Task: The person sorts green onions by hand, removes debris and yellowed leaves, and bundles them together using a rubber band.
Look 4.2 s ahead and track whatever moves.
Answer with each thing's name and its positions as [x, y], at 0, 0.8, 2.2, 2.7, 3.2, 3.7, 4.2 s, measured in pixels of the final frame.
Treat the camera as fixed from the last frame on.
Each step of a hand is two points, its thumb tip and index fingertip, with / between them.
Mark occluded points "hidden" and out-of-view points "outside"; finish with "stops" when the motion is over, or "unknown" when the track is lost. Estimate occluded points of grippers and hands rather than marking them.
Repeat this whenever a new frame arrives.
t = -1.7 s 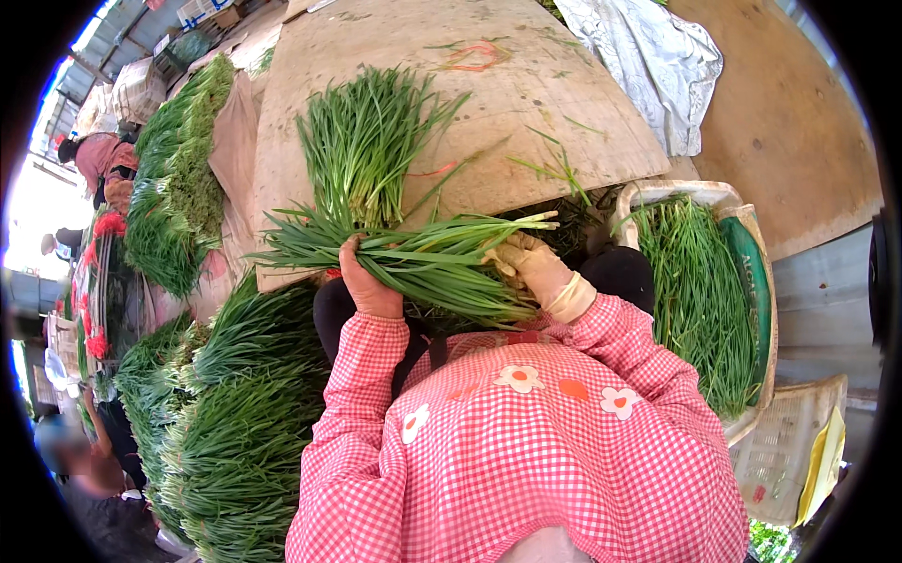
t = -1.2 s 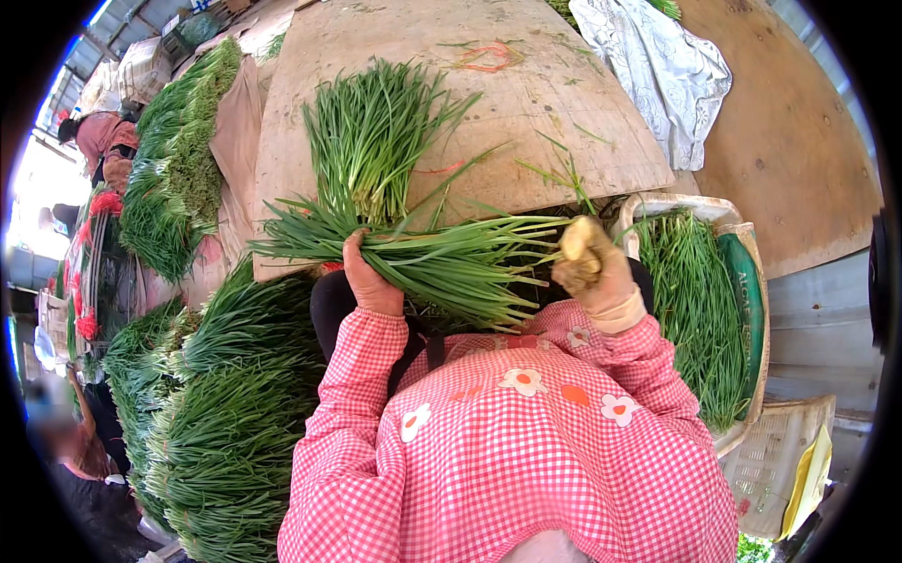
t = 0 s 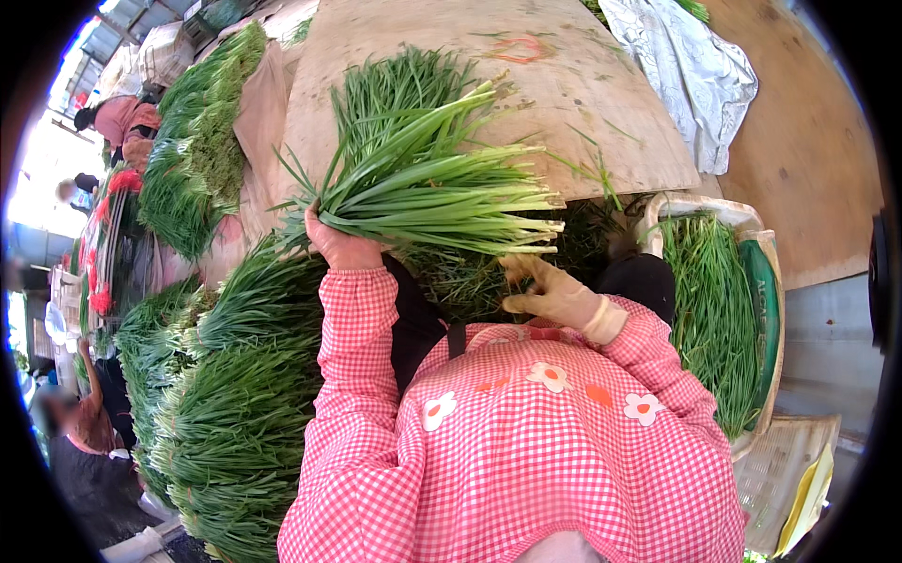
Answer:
bunch of green onions: [416, 190] [423, 206] [468, 221] [416, 229] [392, 227] [393, 235] [404, 239]
left hand: [315, 200]/[333, 178] [334, 197]/[346, 176] [391, 185]/[407, 182] [326, 183]/[344, 187] [298, 184]/[308, 199] [303, 194]/[315, 207] [300, 195]/[312, 210]
right hand: [507, 304]/[507, 270] [600, 258]/[597, 236] [672, 217]/[663, 225] [553, 272]/[550, 248] [576, 268]/[569, 259] [578, 219]/[566, 234] [533, 269]/[524, 269]

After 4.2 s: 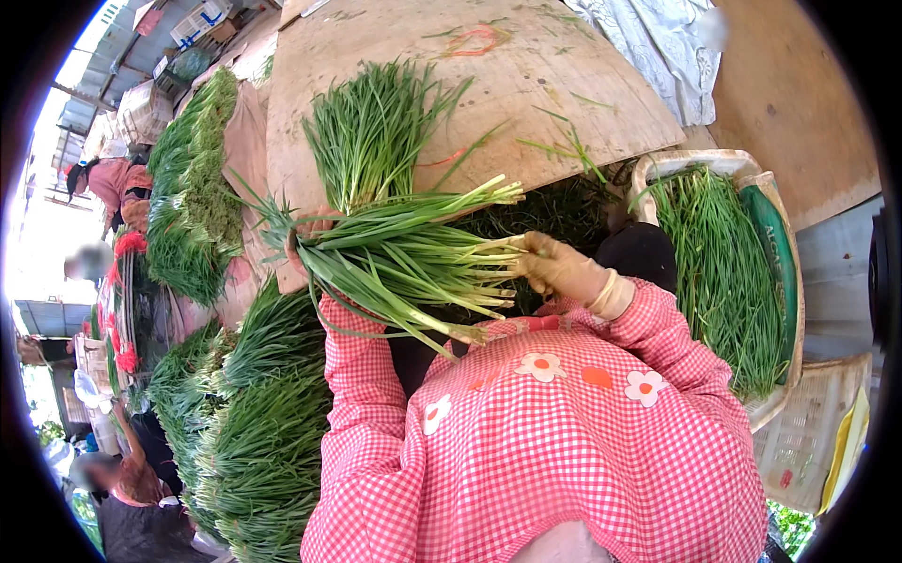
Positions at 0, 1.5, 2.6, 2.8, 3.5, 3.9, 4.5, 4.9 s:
bunch of green onions: [388, 256] [378, 245] [381, 216] [386, 217] [382, 254] [384, 246] [459, 120] [543, 140]
left hand: [286, 233]/[300, 243] [305, 213]/[311, 219] [290, 241]/[306, 213] [293, 243]/[311, 215] [280, 218]/[289, 221] [294, 192]/[304, 184] [514, 151]/[505, 146] [492, 163]/[465, 115]
right hand: [517, 262]/[511, 263] [526, 257]/[527, 264] [558, 255]/[545, 240] [533, 228]/[524, 208] [554, 234]/[548, 209] [585, 232]/[581, 223] [483, 265]/[515, 163] [523, 218]/[521, 198]

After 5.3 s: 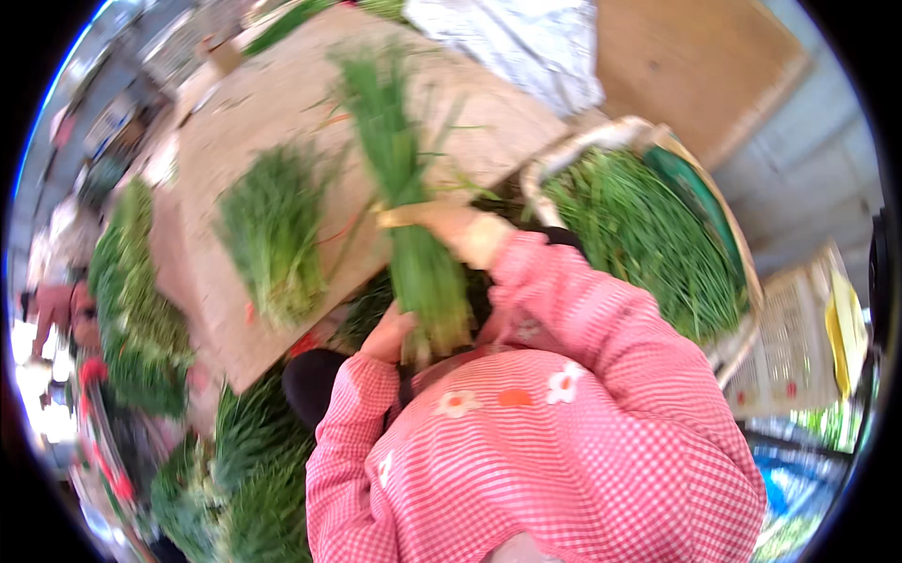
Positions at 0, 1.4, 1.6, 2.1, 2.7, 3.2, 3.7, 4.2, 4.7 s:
bunch of green onions: [404, 204] [411, 235] [410, 235] [403, 233] [376, 244] [394, 233] stops
left hand: [420, 307]/[433, 281] [421, 294]/[434, 285] [431, 294]/[441, 283] [436, 292]/[436, 292] [428, 282]/[438, 285] [421, 280]/[441, 286] [423, 286]/[442, 282] [414, 284]/[435, 281] [415, 292]/[438, 279]
right hand: [395, 219]/[390, 219] [442, 298]/[436, 290] [437, 303]/[435, 283] [452, 274]/[443, 281] [470, 142]/[462, 156] [443, 261]/[438, 295] [431, 292]/[436, 340] [470, 324]/[485, 344] [424, 285]/[413, 273]

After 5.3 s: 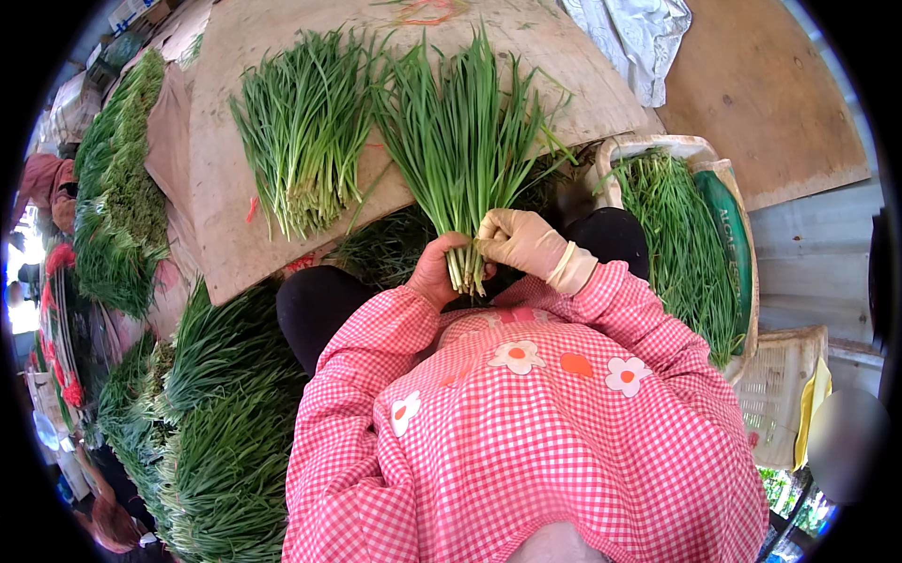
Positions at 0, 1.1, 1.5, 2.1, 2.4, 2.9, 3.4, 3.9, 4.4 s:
bunch of green onions: [459, 162] [455, 123] [513, 153] [479, 159] [473, 157] [469, 148] stops
left hand: [464, 235]/[487, 238] [479, 229]/[471, 206] [478, 249]/[440, 193] [470, 236]/[490, 232] [468, 235]/[486, 234] [486, 244]/[491, 231] [466, 223]/[484, 225] [481, 215]/[493, 218] [480, 214]/[491, 218]
right hand: [478, 247]/[486, 248] [486, 264]/[476, 211] [458, 221]/[454, 203] [475, 221]/[468, 222] [476, 219]/[474, 229] [492, 191]/[514, 194] [499, 259]/[507, 256] [630, 205]/[607, 217] [530, 291]/[527, 300]

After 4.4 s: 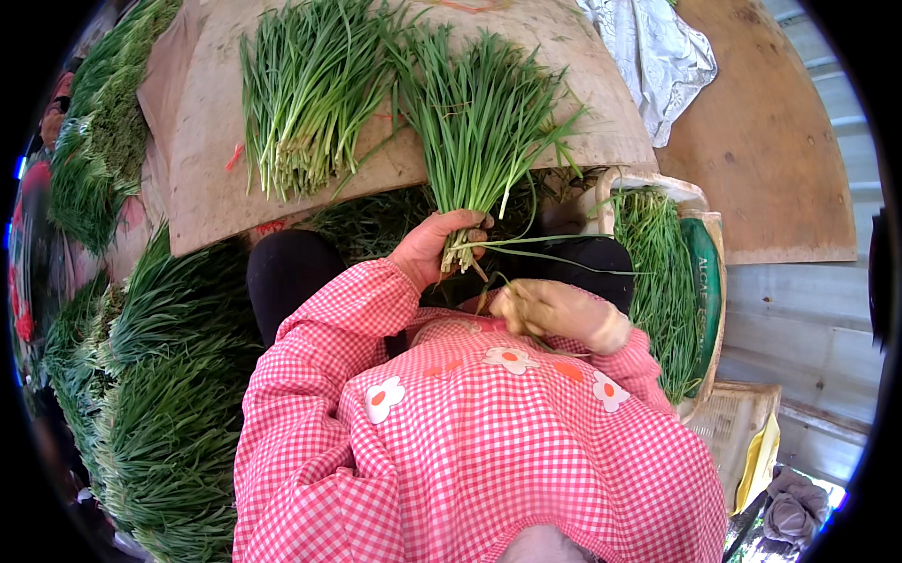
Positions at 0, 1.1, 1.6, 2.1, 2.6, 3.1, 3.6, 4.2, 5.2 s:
bunch of green onions: [476, 145] [479, 142] [478, 141] [485, 144] [482, 185] [430, 182] [450, 175] [462, 181] [484, 187]
left hand: [477, 213]/[487, 220] [487, 222]/[488, 218] [483, 226]/[485, 221] [480, 239]/[483, 222] [435, 305]/[440, 281] [417, 288]/[418, 272] [431, 285]/[431, 253] [439, 290]/[436, 250] [432, 310]/[444, 279]
right hand: [516, 303]/[508, 311] [515, 204]/[514, 217] [493, 219]/[498, 231] [465, 272]/[474, 268] [501, 197]/[502, 190] [626, 283]/[606, 218] [621, 457]/[574, 414] [613, 470]/[564, 416] [576, 157]/[589, 115]

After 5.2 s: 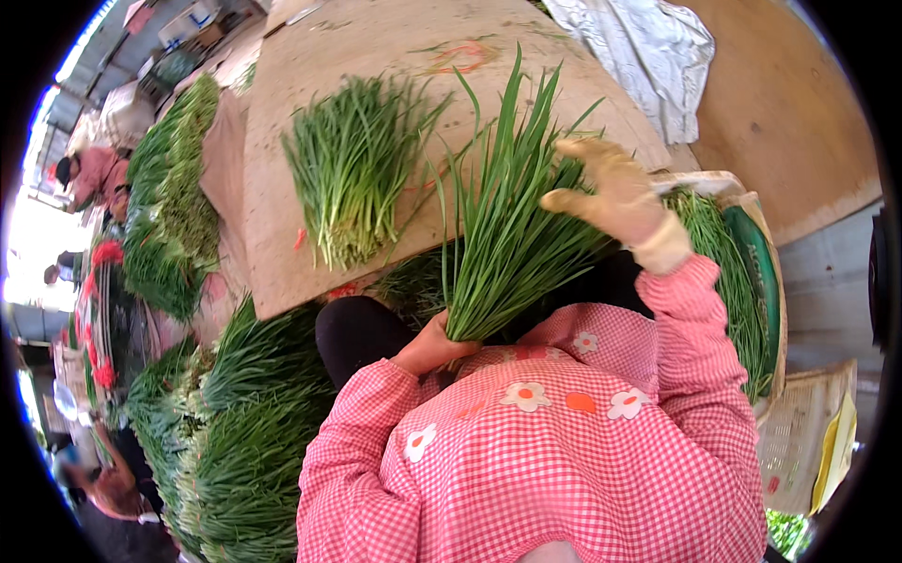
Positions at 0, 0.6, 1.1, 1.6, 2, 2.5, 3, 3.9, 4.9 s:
bunch of green onions: [507, 232] [503, 231] [498, 227] [498, 232] [492, 230] [488, 234] [492, 224] [470, 219] [489, 229]
left hand: [479, 347]/[487, 319] [478, 341]/[485, 320] [476, 336]/[483, 317] [477, 336]/[484, 318] [477, 335]/[481, 317] [475, 334]/[478, 320] [473, 336]/[477, 316] [466, 328]/[469, 313] [474, 335]/[478, 319]
right hand: [549, 194]/[562, 149] [609, 175]/[615, 169] [524, 191]/[527, 164] [597, 147]/[586, 141] [514, 241]/[513, 216] [514, 222]/[518, 221] [598, 185]/[594, 146] [652, 215]/[656, 185] [577, 211]/[581, 208]

